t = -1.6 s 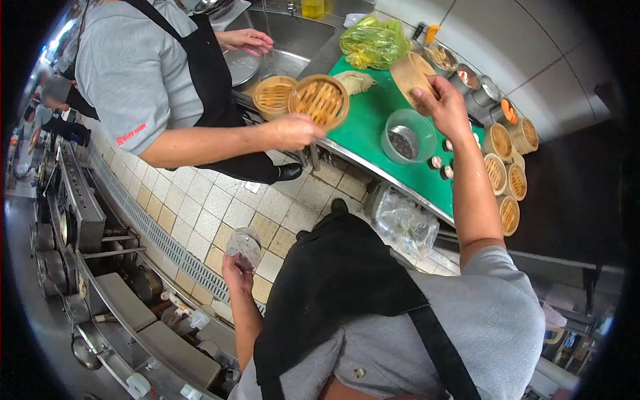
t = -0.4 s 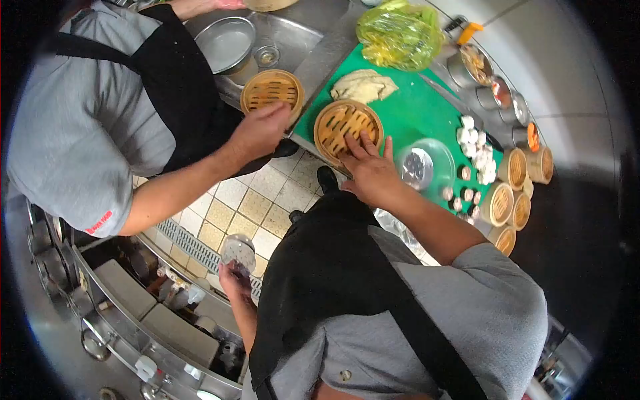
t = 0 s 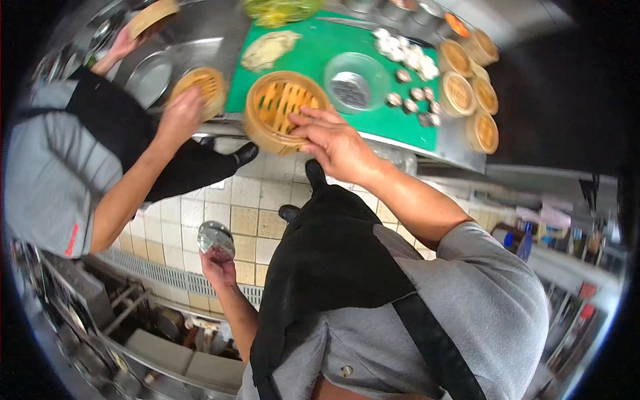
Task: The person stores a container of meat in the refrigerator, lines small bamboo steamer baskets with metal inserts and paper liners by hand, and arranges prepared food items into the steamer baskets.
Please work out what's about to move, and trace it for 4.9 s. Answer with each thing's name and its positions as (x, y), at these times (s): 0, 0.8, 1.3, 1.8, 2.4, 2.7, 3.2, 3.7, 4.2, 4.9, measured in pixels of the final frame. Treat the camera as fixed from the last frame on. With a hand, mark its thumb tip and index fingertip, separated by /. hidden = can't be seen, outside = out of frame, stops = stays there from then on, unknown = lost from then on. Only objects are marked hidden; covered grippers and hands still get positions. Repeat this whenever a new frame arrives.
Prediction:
darker bamboo steamer basket: (286, 110) (457, 135) (460, 129) stops
bamboo steamer basket: (481, 46) (481, 46) (481, 46) (481, 46) (481, 46) (482, 46) (476, 47) (472, 63) (399, 33) (227, 37)
stack of perforated metal inserts: (216, 241) (391, 166) (445, 143) (423, 137) (413, 147) (406, 154) (384, 180) (392, 155) (343, 171) (274, 214)
left hand: (210, 252)/(207, 245) (382, 165)/(386, 141) (455, 148)/(448, 124) (426, 144)/(420, 122) (416, 154)/(404, 129) (411, 163)/(397, 138) (390, 187)/(370, 169) (398, 163)/(378, 140) (348, 180)/(326, 158) (281, 220)/(258, 205)
right hand: (307, 149)/(297, 134) (454, 160)/(453, 152) (452, 151)/(449, 144) (474, 134)/(477, 125) (505, 87)/(499, 80) (488, 66)/(492, 59) (488, 63)/(488, 57) (494, 91)/(497, 86) (438, 69)/(438, 59) (256, 37)/(246, 33)

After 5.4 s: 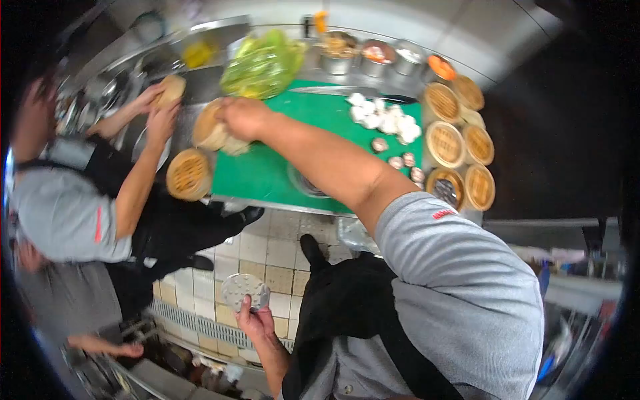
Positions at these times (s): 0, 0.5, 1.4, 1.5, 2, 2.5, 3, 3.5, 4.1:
bamboo steamer basket: (467, 92) (467, 93) (477, 78) (437, 73) (260, 132) (267, 133) stops
stack of perforated metal inserts: (245, 293) (279, 269) (293, 251) (286, 252) (253, 274) (296, 242) (355, 219) (393, 217) (397, 219)
perforated metal insert: hidden hidden hidden hidden hidden hidden (439, 196) (477, 188) (477, 188)
left hand: (249, 298)/(235, 285) (283, 275)/(269, 258) (296, 261)/(280, 240) (289, 260)/(272, 240) (255, 280)/(240, 263) (301, 252)/(286, 227) (355, 222)/(356, 203) (400, 223)/(387, 199) (401, 221)/(389, 201)
right hand: (233, 124)/(227, 118) (468, 102)/(469, 92) (489, 102)/(484, 101) (458, 102)/(457, 96) (280, 149)/(277, 133) (338, 262)/(319, 248) (455, 210)/(453, 202) (457, 207)/(464, 191) (455, 150)/(455, 141)

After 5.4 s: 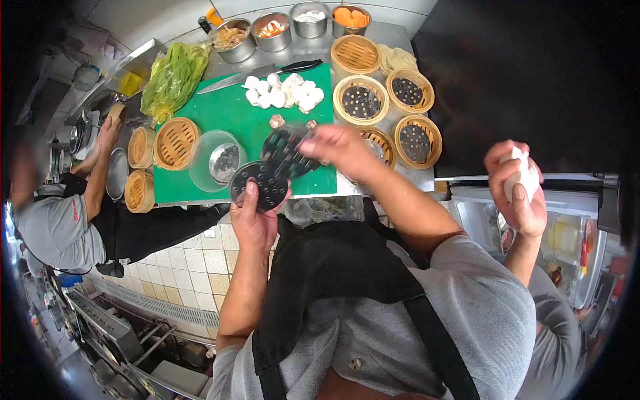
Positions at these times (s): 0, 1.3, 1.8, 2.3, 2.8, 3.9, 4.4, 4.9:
stack of perforated metal inserts: (259, 186) (179, 213) (187, 171) (217, 163) stops
perforated metal insert: (290, 150) (350, 54) stops
left hand: (253, 185)/(259, 175) (163, 219)/(170, 202) (173, 181)/(177, 161) (232, 183)/(219, 161) (219, 194)/(190, 171) (211, 205)/(193, 196) (259, 209)/(250, 199) (266, 172)/(261, 164)
right hand: (305, 147)/(301, 146) (266, 216)/(261, 203) (274, 218)/(271, 206) (297, 214)/(295, 202) (274, 200)/(272, 185) (274, 114)/(277, 104) (356, 62)/(357, 55) (345, 114)/(347, 103)

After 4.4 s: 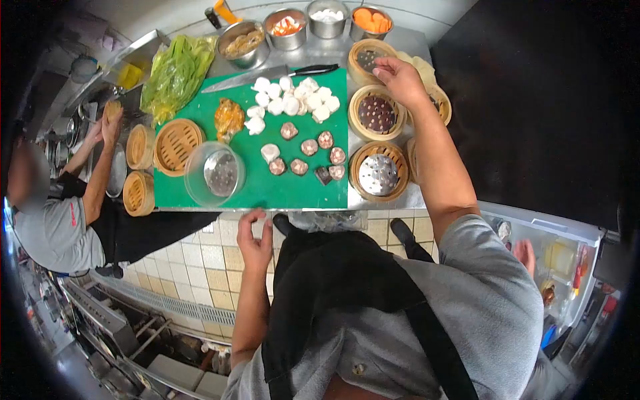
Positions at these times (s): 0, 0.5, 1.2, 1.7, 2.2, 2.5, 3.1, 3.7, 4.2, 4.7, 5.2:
white paper liner: hidden hidden (323, 15) (376, 114) stops
left hand: (267, 222)/(258, 211) (275, 183)/(270, 175) (275, 177)/(266, 172) stops
right hand: (376, 72)/(378, 63) (363, 130)/(366, 118) (332, 11)/(332, 4) (382, 99)/(383, 93) (362, 45)/(362, 36) (332, 29)/(321, 17) (324, 25)/(325, 22) (327, 18)/(325, 17) (332, 6)/(333, 5) (327, 19)/(325, 18) (327, 15)/(331, 14)

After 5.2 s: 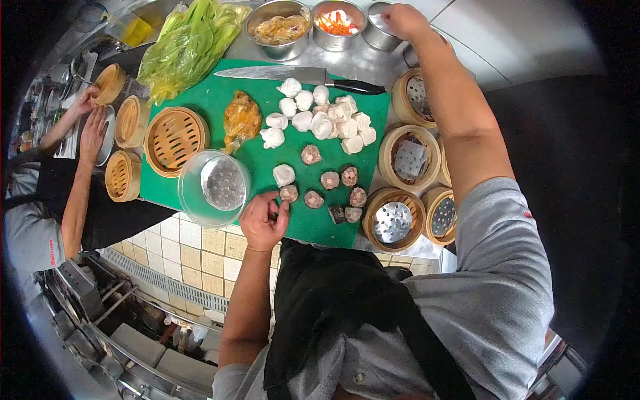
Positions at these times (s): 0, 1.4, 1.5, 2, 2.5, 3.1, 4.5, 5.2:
bunch of white paper liners: (381, 20) (351, 221) (352, 220) (374, 229) (390, 260) hidden (391, 240) (398, 237)
white paper liner: hidden (370, 224) (373, 223) (394, 231) (393, 225) stops
left hand: (285, 201)/(277, 195) (361, 215)/(363, 208) (363, 219)/(366, 212) (382, 231)/(384, 226) (387, 263)/(402, 254) (373, 243)/(380, 229) (399, 245)/(406, 224) (404, 239)/(403, 220)
right hand: (387, 23)/(391, 23) (375, 223)/(374, 208) (380, 225)/(382, 212) (407, 231)/(405, 218) (410, 220)/(408, 213) (422, 223)/(420, 214) (409, 242)/(412, 237) (401, 243)/(402, 240)

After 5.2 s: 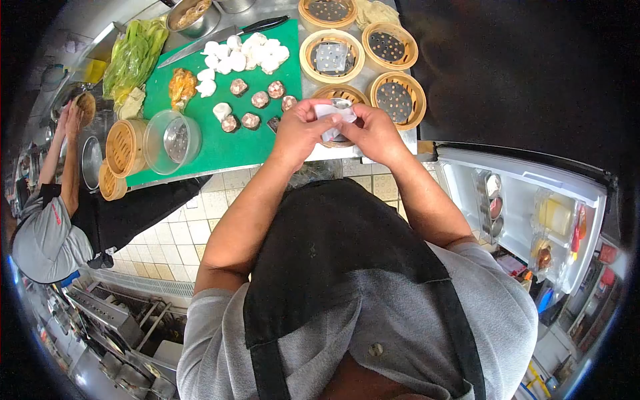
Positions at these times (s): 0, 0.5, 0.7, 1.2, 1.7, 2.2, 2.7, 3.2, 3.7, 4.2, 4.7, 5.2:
bunch of white paper liners: (333, 120) (338, 122) (341, 121) (336, 130) (314, 143) (301, 144) (307, 142) (301, 137) (297, 143) (296, 146) (302, 138) (281, 129)
white paper liner: hidden hidden hidden hidden hidden hidden hidden (323, 116) (383, 46) (385, 44) stops
left hand: (334, 114)/(331, 102) (334, 120)/(332, 116) (336, 120)/(333, 117) (334, 125)/(332, 123) (310, 140)/(308, 137) (298, 142)/(295, 138) (299, 141)/(295, 138) (290, 133)/(288, 133) (286, 140)/(283, 140) (284, 143)/(281, 142) (290, 134)/(288, 132) (260, 134)/(262, 130)
right hand: (341, 126)/(344, 125) (355, 116)/(350, 117) (361, 113)/(354, 110) (402, 98)/(407, 94) (404, 98)/(409, 88) (358, 114)/(364, 112) (315, 136)/(316, 132) (335, 107)/(333, 106) (389, 43)/(394, 40) (388, 34)/(404, 27) (304, 131)/(307, 129) (287, 117)/(287, 117)

